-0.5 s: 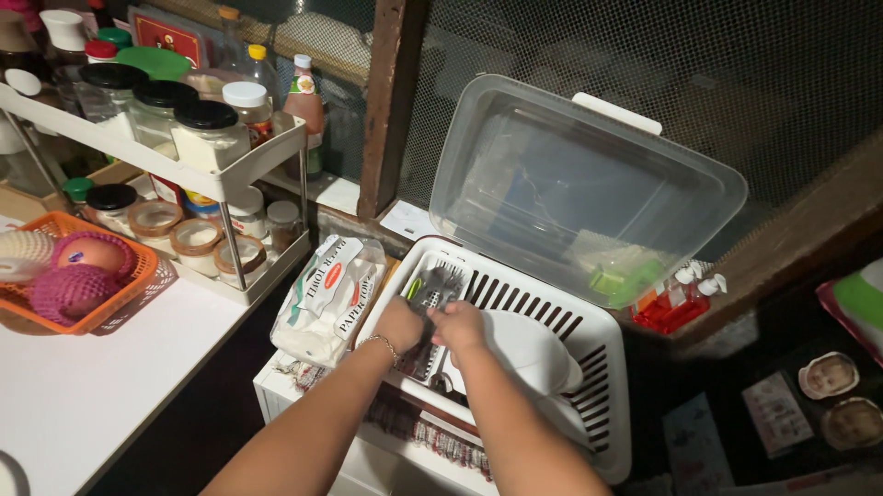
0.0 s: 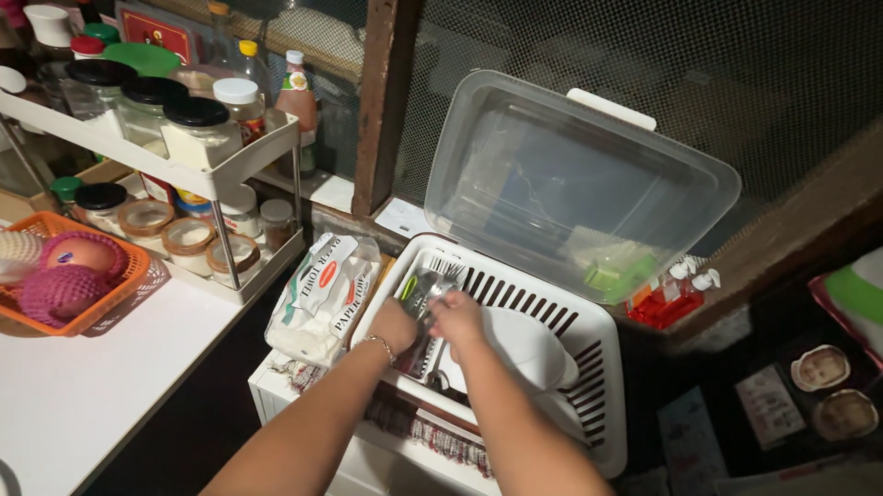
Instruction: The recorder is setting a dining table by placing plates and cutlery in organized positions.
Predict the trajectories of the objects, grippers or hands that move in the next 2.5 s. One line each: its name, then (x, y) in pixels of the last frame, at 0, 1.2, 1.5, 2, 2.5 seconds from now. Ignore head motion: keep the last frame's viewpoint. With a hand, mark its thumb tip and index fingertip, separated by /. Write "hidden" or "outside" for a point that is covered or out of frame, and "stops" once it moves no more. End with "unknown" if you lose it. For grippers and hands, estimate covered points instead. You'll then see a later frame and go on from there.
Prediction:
metal spoon: (418, 298) (330, 280) (247, 311) outside outside
metal fork: (437, 304) (362, 278) (282, 298) (44, 453) outside
left hand: (415, 319)/(399, 312) (328, 303)/(330, 303) (248, 337)/(254, 336) outside outside
right hand: (430, 304)/(431, 301) (362, 280)/(363, 272) (281, 309)/(287, 298) (35, 459)/(56, 433) outside

